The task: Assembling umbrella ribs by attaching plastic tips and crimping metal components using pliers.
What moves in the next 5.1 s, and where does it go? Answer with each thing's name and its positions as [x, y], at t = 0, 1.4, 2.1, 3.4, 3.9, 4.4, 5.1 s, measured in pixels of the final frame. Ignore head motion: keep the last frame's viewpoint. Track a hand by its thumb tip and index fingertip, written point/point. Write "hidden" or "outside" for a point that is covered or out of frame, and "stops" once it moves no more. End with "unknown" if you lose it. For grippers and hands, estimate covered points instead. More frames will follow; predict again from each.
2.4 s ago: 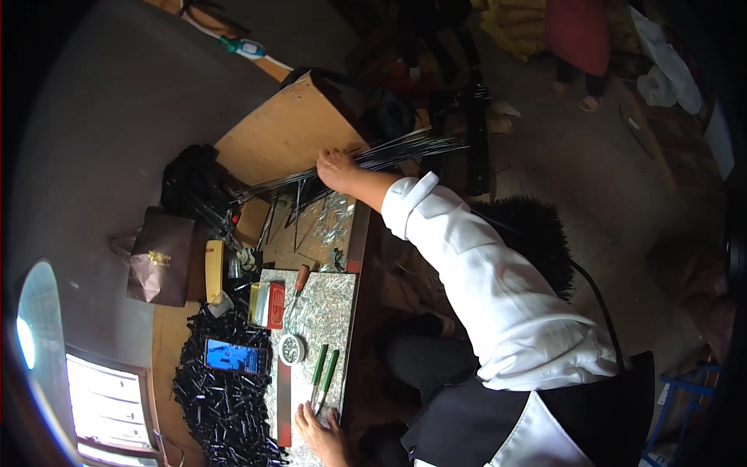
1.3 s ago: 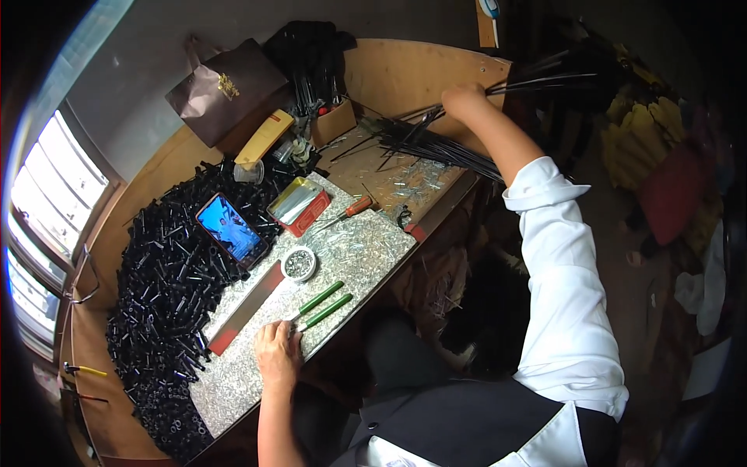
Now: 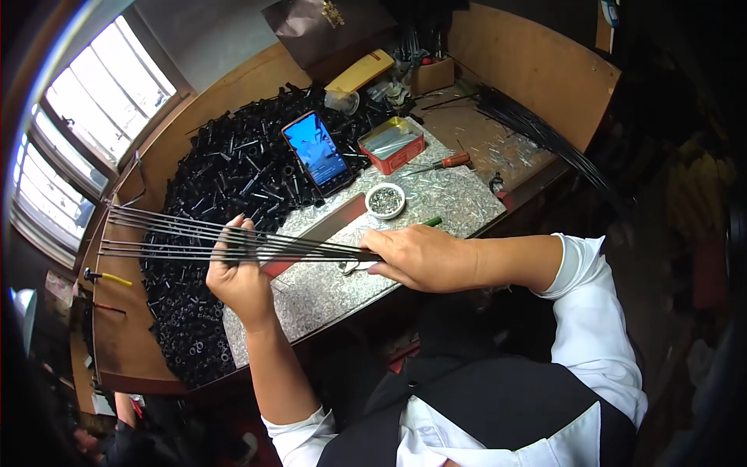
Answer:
bundle of black umbrella ribs: [274, 246] [250, 285] [266, 294] [333, 304] [348, 295] [341, 290] [339, 288]
green-handled pliers: [391, 248] [391, 248] [391, 248] [391, 248] [391, 248] [379, 253] [360, 250]
left hand: [246, 226]/[239, 216] [245, 255]/[239, 246] [281, 266]/[256, 240] [333, 322]/[338, 283] [376, 330]/[361, 290] [370, 318]/[349, 283] [370, 317]/[343, 278]
right hand: [376, 268]/[370, 245] [538, 130]/[541, 128] [418, 277]/[414, 276] [377, 335]/[382, 335] [386, 332]/[383, 324] [401, 258]/[393, 244] [370, 317]/[368, 302]

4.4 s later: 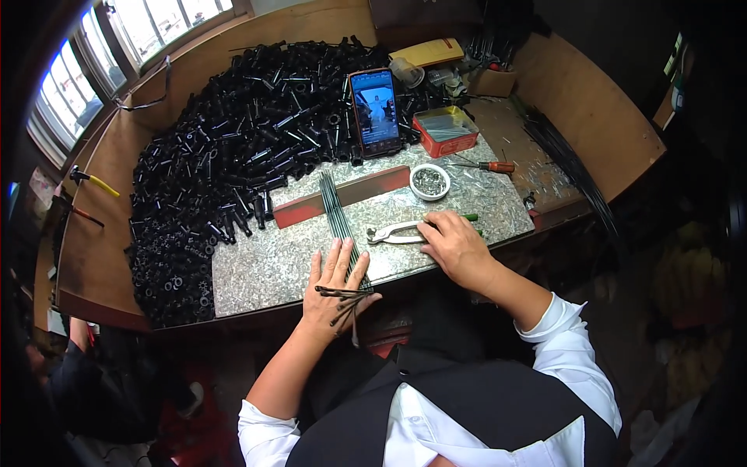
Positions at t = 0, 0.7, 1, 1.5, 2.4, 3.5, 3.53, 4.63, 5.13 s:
bundle of black umbrella ribs: [354, 259] [355, 257] [354, 259] [354, 260] [354, 256] [351, 242] stops
green-handled pliers: [420, 231] [457, 221] stops
left hand: [376, 297]/[365, 255] [375, 295]/[360, 248] [373, 297]/[357, 249] [377, 295]/[356, 250] [364, 289]/[345, 244] [375, 299]/[370, 246] [375, 299]/[369, 247] [378, 296]/[366, 243] [377, 297]/[365, 243]
right hand: [428, 243]/[425, 227] [384, 296]/[386, 279] [375, 301]/[382, 293] [375, 292]/[380, 283] [372, 301]/[368, 291] [378, 303]/[370, 292] [381, 302]/[371, 291] [380, 165]/[389, 156] [453, 132]/[449, 128]

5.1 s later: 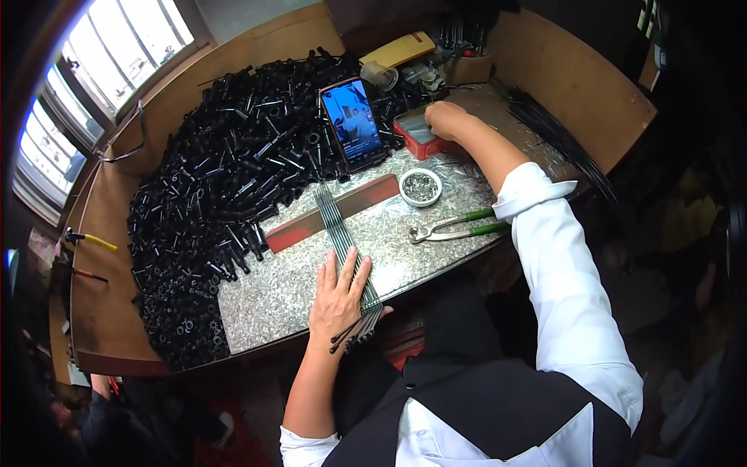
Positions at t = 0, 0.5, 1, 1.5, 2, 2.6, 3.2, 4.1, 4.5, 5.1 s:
right hand: [439, 128]/[434, 125] [445, 119]/[441, 117] [365, 184]/[358, 184] [363, 184]/[363, 184] [360, 184]/[357, 183] [355, 178]/[353, 178] [344, 186]/[342, 183] [444, 118]/[439, 116] [390, 156]/[378, 154] [355, 182]/[355, 181]

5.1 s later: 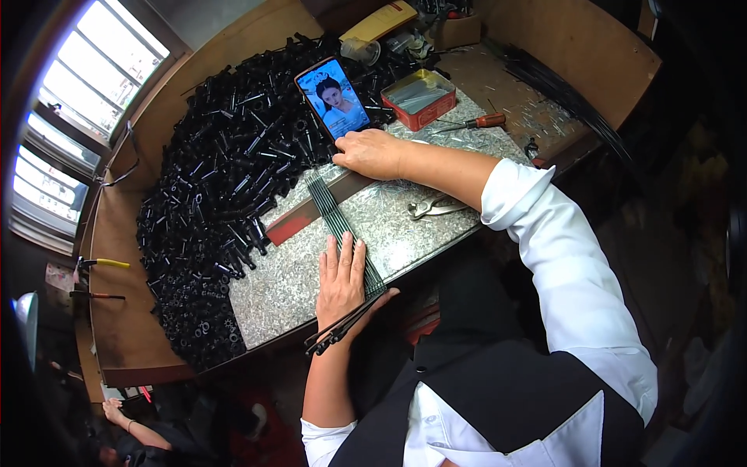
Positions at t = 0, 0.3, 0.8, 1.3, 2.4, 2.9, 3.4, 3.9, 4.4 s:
right hand: [348, 164]/[348, 163] [348, 164]/[347, 163] [347, 165]/[346, 163] [348, 165]/[345, 163] [342, 168]/[343, 166] [342, 168]/[330, 165] [335, 171]/[328, 169] [336, 172]/[318, 173] [426, 89]/[416, 86]

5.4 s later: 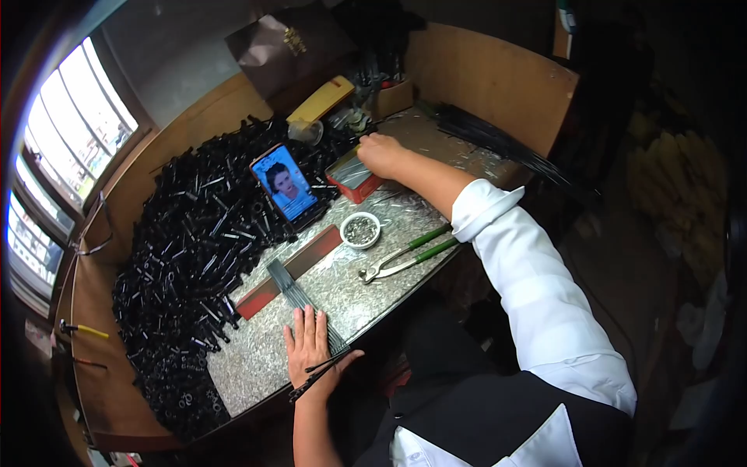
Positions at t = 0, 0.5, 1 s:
bundle of black umbrella ribs: [315, 320] [322, 326] [326, 334]
left hand: [360, 353]/[319, 314] [329, 370]/[308, 329] [303, 358]/[300, 344]
right hand: [370, 160]/[368, 157] [355, 244]/[328, 229] [361, 349]/[342, 342]

